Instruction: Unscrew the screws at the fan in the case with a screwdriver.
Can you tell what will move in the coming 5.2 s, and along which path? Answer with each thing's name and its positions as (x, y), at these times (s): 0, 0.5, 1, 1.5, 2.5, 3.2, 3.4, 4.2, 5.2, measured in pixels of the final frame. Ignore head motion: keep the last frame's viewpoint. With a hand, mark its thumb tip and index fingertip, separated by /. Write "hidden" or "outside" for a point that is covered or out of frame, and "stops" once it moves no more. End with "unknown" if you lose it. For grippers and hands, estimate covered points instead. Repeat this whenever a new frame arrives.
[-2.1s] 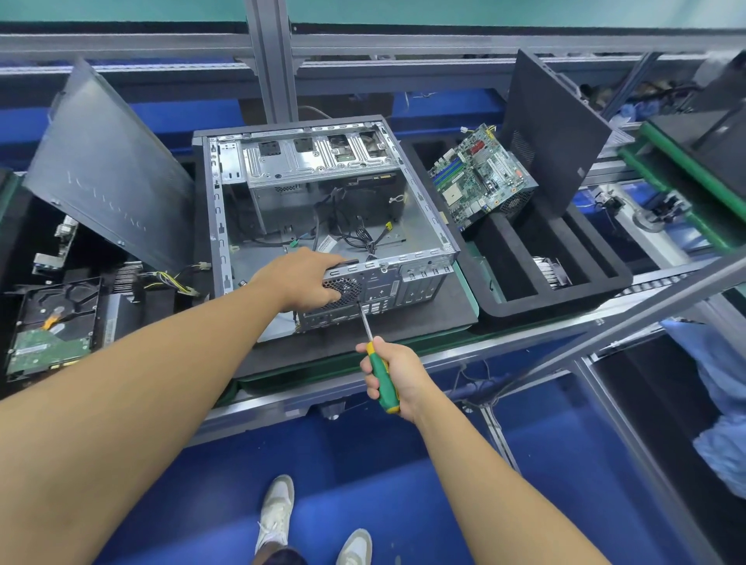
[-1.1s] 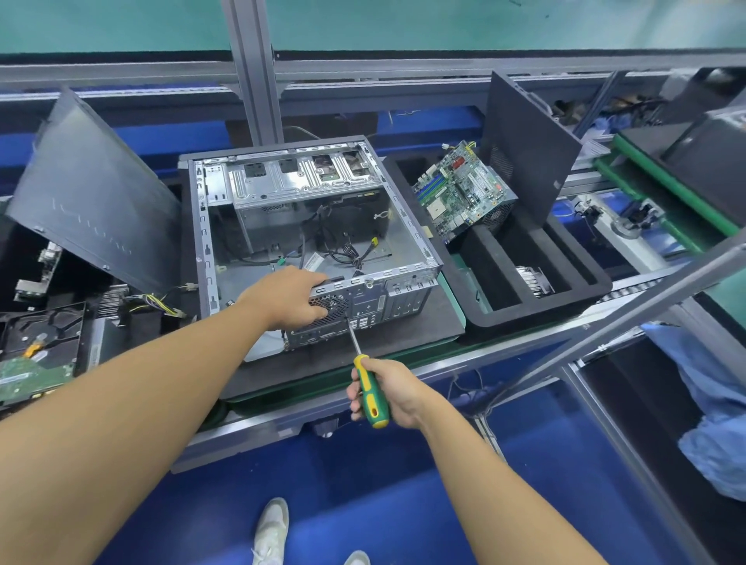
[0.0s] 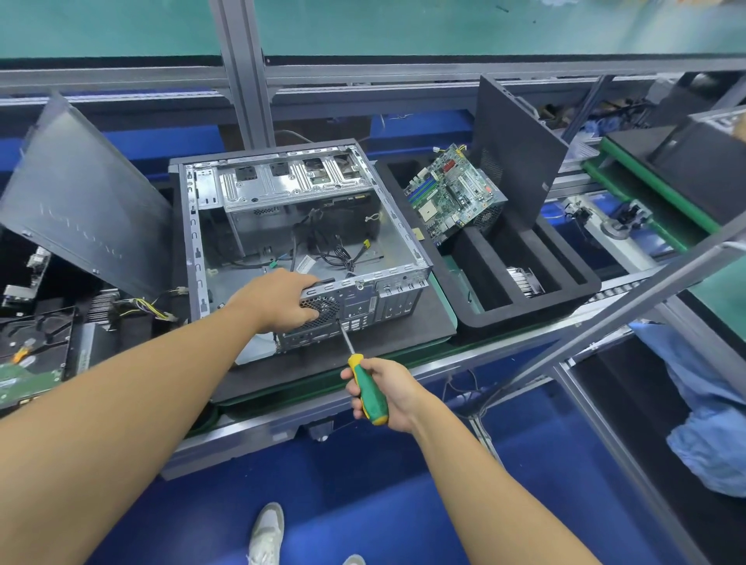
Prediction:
green and yellow screwdriver: (362, 377) (359, 363) (360, 377) (357, 363) (360, 378) (357, 379) (358, 379) (360, 367) (356, 364)
right hand: (360, 364)/(343, 380) (357, 363)/(365, 379) (357, 367)/(332, 377) (359, 357)/(357, 380) (359, 362)/(346, 380) (353, 365)/(335, 385) (352, 368)/(342, 382) (357, 360)/(360, 383) (355, 359)/(358, 379)

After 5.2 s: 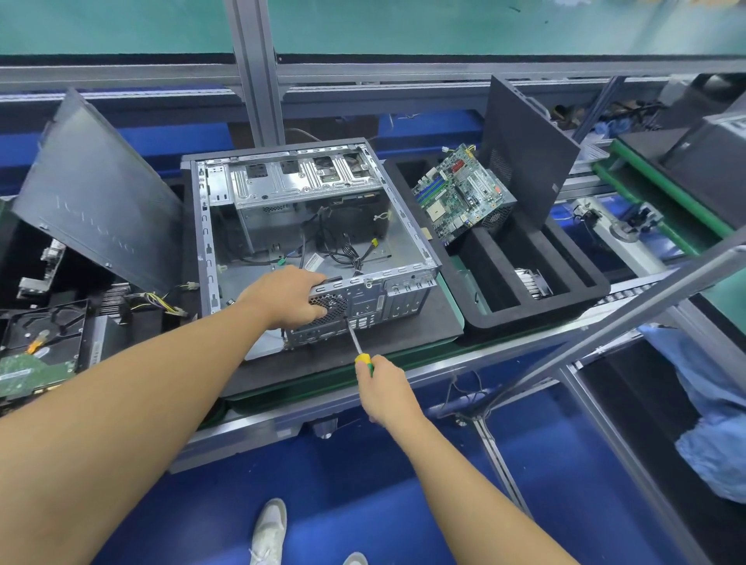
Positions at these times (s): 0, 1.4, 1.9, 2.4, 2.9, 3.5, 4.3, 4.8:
right hand: (362, 357)/(365, 377) (363, 363)/(342, 376) (366, 356)/(364, 379) (366, 363)/(345, 378) (365, 358)/(361, 376) (368, 366)/(350, 382) (367, 367)/(348, 382) (366, 363)/(366, 380)

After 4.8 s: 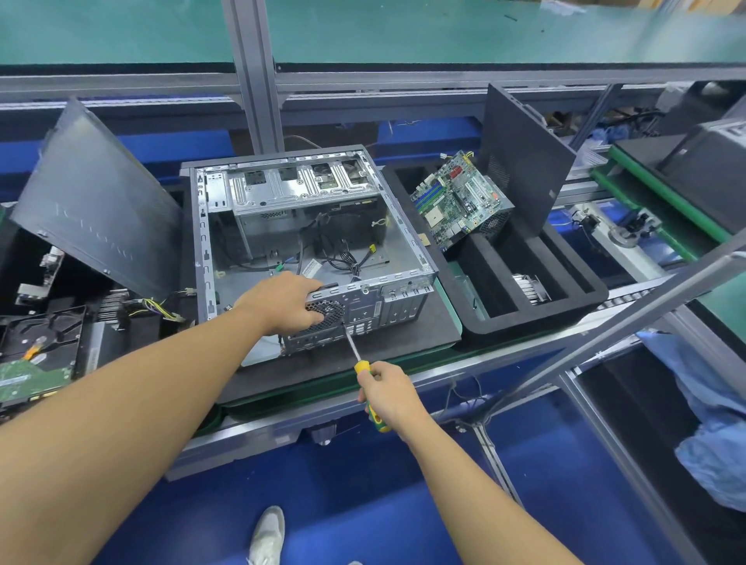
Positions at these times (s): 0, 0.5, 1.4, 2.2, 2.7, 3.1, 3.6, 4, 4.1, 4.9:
right hand: (363, 369)/(363, 386) (356, 367)/(353, 381) (361, 367)/(347, 384) (359, 368)/(353, 382) (362, 371)/(362, 379) (359, 366)/(352, 378) (358, 368)/(359, 373) (364, 371)/(350, 375) (362, 371)/(353, 375) (364, 376)/(354, 383)

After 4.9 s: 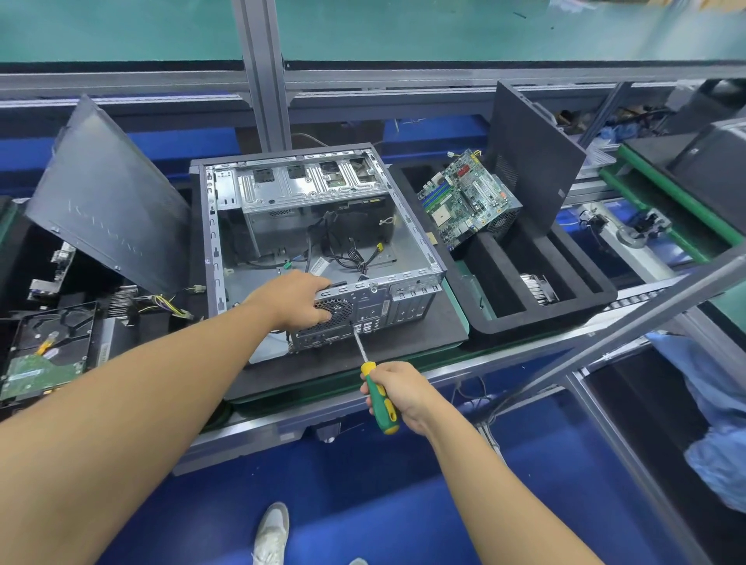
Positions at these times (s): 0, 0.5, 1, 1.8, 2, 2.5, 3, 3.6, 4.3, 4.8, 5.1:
left hand: (332, 310)/(328, 291) (330, 310)/(327, 297) (331, 310)/(323, 298) (329, 313)/(320, 308) (329, 312)/(323, 308) (328, 313)/(322, 306) (329, 312)/(319, 306) (329, 311)/(319, 306) (330, 310)/(318, 299) (329, 313)/(317, 308) (329, 312)/(317, 307)

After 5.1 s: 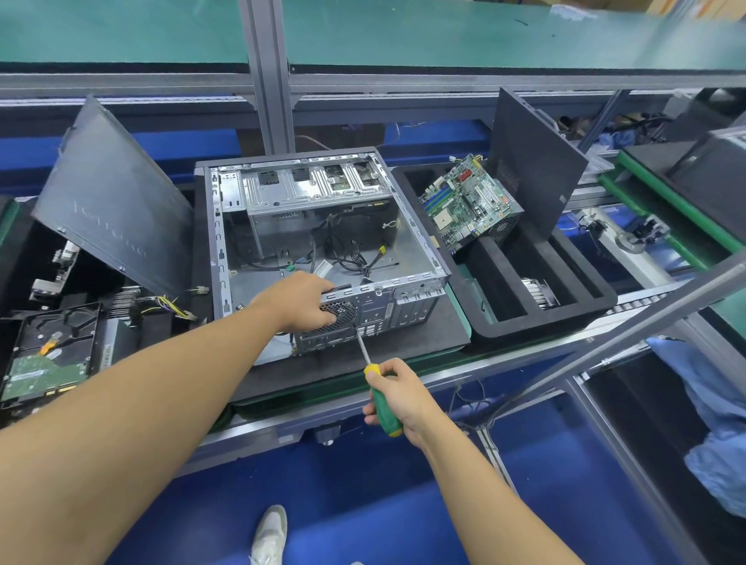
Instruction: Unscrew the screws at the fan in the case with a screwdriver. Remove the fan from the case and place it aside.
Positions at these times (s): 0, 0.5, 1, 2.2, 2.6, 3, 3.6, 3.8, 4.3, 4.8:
green and yellow screwdriver: (377, 386) (377, 386) (376, 386) (380, 385) (407, 387) (470, 343) (523, 247) (524, 265) (494, 284) (465, 240)
left hand: (333, 315)/(322, 310) (335, 312)/(331, 294) (343, 310)/(337, 271) (361, 327)/(363, 332) (361, 338)/(364, 340) (439, 340)/(440, 355) (493, 247)/(487, 261) (484, 255)/(486, 262) (451, 260)/(454, 264) (459, 200)/(467, 203)
right hand: (368, 372)/(375, 380) (367, 374)/(374, 377) (368, 376)/(373, 378) (368, 373)/(374, 375) (390, 381)/(398, 388) (441, 335)/(440, 345) (497, 249)/(493, 260) (504, 275)/(508, 279) (488, 299)/(490, 298) (452, 243)/(461, 254)

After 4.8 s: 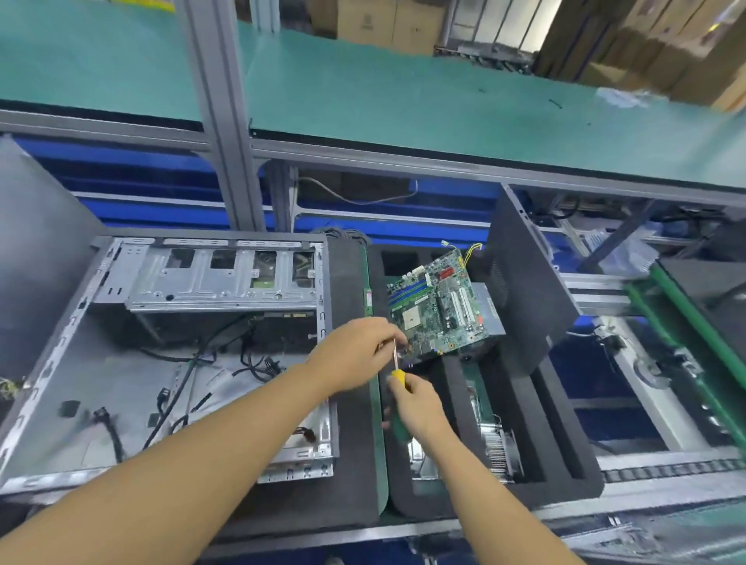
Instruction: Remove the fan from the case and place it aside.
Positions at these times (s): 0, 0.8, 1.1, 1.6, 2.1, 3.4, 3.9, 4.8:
green and yellow screwdriver: (399, 383) hidden hidden hidden hidden (350, 424) stops
black case fan: hidden (252, 425) (252, 425) (246, 419) (226, 397) (391, 342) (439, 342) (407, 358)
left hand: (391, 340)/(404, 343) (252, 374)/(264, 378) (257, 402)/(256, 404) (236, 449)/(225, 443) (228, 388)/(245, 389) (386, 357)/(397, 333) (420, 354)/(432, 337) (391, 354)/(404, 346)
right hand: (387, 378)/(393, 397) (359, 413)/(354, 413) (355, 376)/(360, 378) (242, 424)/(238, 398) (256, 383)/(232, 369) (381, 351)/(386, 319) (444, 354)/(447, 335) (412, 365)/(406, 349)

